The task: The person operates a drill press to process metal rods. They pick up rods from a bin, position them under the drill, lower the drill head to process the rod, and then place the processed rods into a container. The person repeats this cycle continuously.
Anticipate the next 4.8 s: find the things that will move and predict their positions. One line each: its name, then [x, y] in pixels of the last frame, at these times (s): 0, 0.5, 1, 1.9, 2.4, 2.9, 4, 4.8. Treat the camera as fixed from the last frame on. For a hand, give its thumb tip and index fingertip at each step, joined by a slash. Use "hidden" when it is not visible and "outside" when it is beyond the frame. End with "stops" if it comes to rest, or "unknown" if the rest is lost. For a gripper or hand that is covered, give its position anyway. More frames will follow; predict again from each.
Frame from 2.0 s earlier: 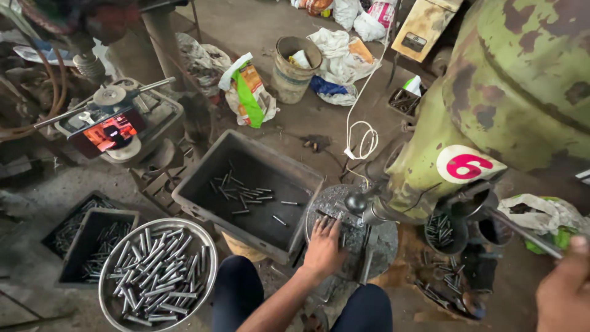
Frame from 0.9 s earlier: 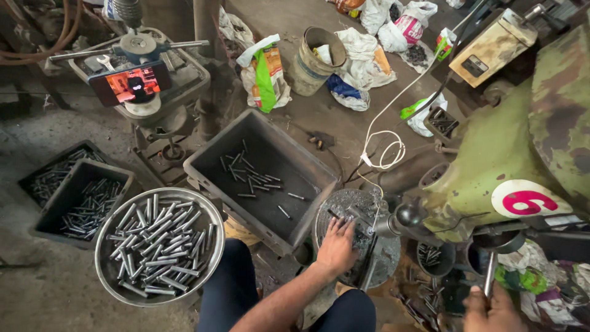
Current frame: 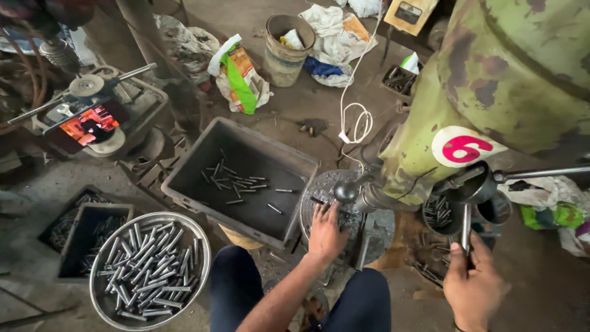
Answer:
short steel rod: hidden hidden hidden [143, 263] [129, 257] [239, 225] [305, 237] [315, 222]
left hand: [346, 231]/[336, 203] [340, 231]/[331, 209] [321, 237]/[317, 223] [159, 253]/[149, 246] [148, 255]/[147, 250] [247, 223]/[245, 219] [309, 244]/[311, 230] [320, 248]/[324, 239]
right hand: [455, 246]/[470, 234] [452, 250]/[466, 239] [448, 249]/[458, 237] unknown

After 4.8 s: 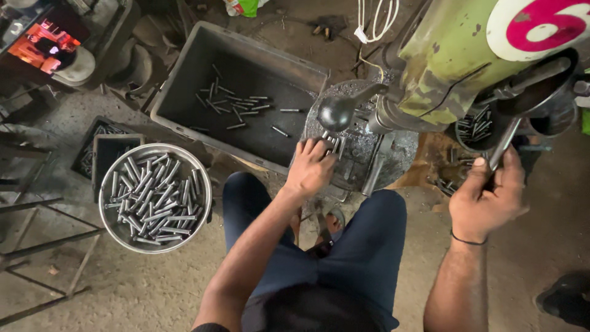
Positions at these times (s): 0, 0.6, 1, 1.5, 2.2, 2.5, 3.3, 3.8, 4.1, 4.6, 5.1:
drill press feed handle: [504, 143] [507, 140] [500, 144] [505, 136] [500, 142] [499, 141] [500, 135] [499, 136] [496, 137] [523, 170] outside
long steel hand tool: [377, 168] [377, 168] [377, 168] [377, 168] [377, 168] [377, 168] [377, 168] [377, 168] [377, 168] [377, 168] [389, 165]
short steel rod: [349, 154] [349, 154] [349, 154] [342, 145] [351, 133] [351, 131] [348, 125] [350, 130] [351, 127] [351, 126] [384, 167]
left hand: [330, 168]/[335, 158] [333, 170]/[335, 158] [338, 166]/[340, 158] [346, 166]/[343, 153] [358, 159]/[355, 128] [357, 158]/[351, 126] [356, 155]/[353, 126] [353, 157]/[353, 131] [354, 155]/[352, 130] [355, 161]/[353, 134] [367, 199]/[379, 187]
right hand: [484, 163]/[502, 150] [483, 159]/[504, 150] [485, 161]/[502, 144] [481, 156]/[502, 146] [481, 154]/[503, 140] [481, 150]/[502, 138] [481, 150]/[500, 137] [479, 147]/[500, 139] [476, 147]/[495, 139] [521, 222]/[515, 194] [384, 189]/[392, 182]

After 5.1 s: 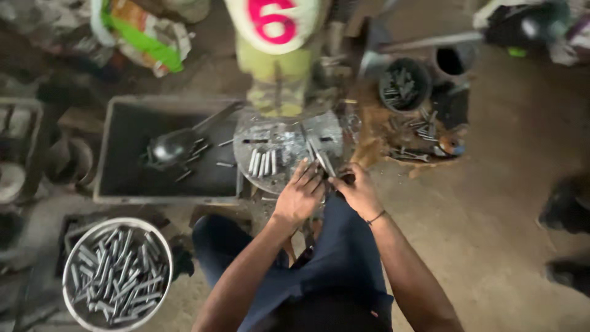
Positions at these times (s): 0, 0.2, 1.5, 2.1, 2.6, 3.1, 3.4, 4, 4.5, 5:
long steel hand tool: [323, 157] [356, 151] [412, 147] [424, 152] [363, 153] [385, 147] [323, 154] stops
short steel rod: [319, 160] [315, 153] [311, 137] [308, 138] [317, 134] [326, 130] [309, 145] [213, 154] stops
short steel rod: [253, 161] [253, 161] [253, 161] [253, 161] [253, 161] [253, 161] [253, 161] [241, 149] [268, 129] hidden
left hand: [318, 195]/[325, 180] [337, 202]/[349, 191] [357, 142]/[356, 138] [351, 139]/[352, 135] [334, 144]/[331, 138] [368, 157]/[375, 146] [311, 182]/[316, 169] [244, 156]/[241, 154] [269, 144]/[267, 127] [275, 141]/[268, 115]
right hand: [334, 179]/[340, 170] [364, 179]/[359, 172] [387, 156]/[393, 144] [384, 157]/[395, 147] [351, 168]/[354, 163] [385, 158]/[380, 153] [328, 174]/[331, 155] [344, 172]/[350, 165] [356, 173]/[361, 167] [373, 123]/[374, 118]

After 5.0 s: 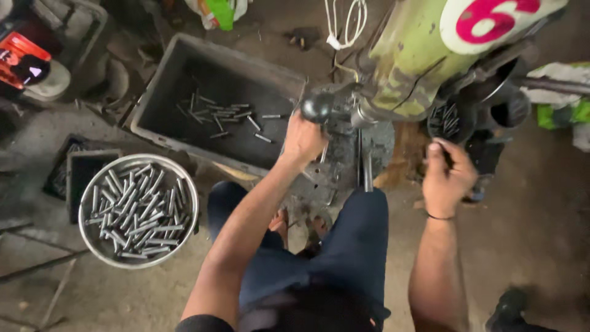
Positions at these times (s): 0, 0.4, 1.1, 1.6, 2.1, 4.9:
short steel rod: hidden hidden [296, 111] [305, 109] [309, 99] hidden
left hand: [324, 133]/[326, 105] [295, 110]/[302, 94] [290, 110]/[290, 108] [298, 120]/[305, 114] [310, 114]/[316, 105] [330, 151]/[326, 136]
right hand: [432, 148]/[433, 144] [439, 167]/[442, 165] [449, 173]/[452, 171] [441, 171]/[445, 170] [451, 150]/[453, 149] unknown

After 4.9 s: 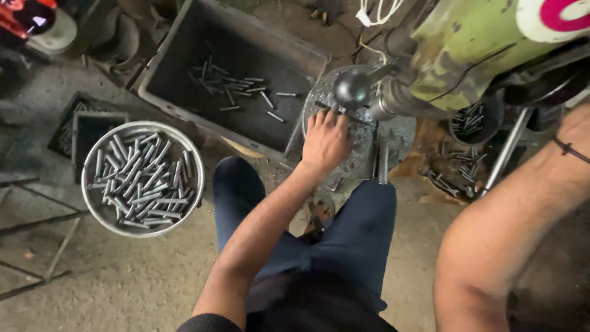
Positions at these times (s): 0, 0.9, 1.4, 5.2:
left hand: [346, 137]/[343, 121] [355, 139]/[351, 122] [352, 137]/[351, 127] [349, 141]/[350, 131]

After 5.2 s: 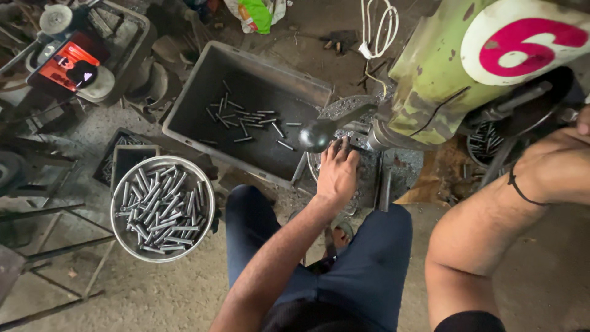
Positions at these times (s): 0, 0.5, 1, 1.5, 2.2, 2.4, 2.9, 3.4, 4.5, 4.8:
drill press feed handle: [498, 161] [510, 177] [499, 167] [496, 162] outside stops
long steel hand tool: [385, 184] [385, 184] [385, 184] [385, 184] [385, 184] [392, 180] [469, 212] [485, 209] [474, 205] [489, 224]
short steel rod: hidden [347, 143] hidden hidden [379, 170] [383, 164] [386, 170] [387, 155] [381, 155] [380, 153]
left hand: [354, 168]/[354, 158] [357, 166]/[355, 158] [356, 165]/[355, 157] [361, 168]/[356, 158] [366, 208]/[375, 195] [376, 215]/[385, 205] [405, 227]/[423, 222] [430, 179]/[432, 172] [419, 177]/[418, 171] [415, 173]/[415, 164]
right hand: outside [474, 203]/[508, 190] [474, 181]/[477, 192] [473, 171]/[475, 182] [412, 206]/[414, 202] [400, 202]/[403, 195] [438, 229]/[436, 222] [450, 211]/[453, 209] [434, 201]/[453, 186] [427, 205]/[436, 195]

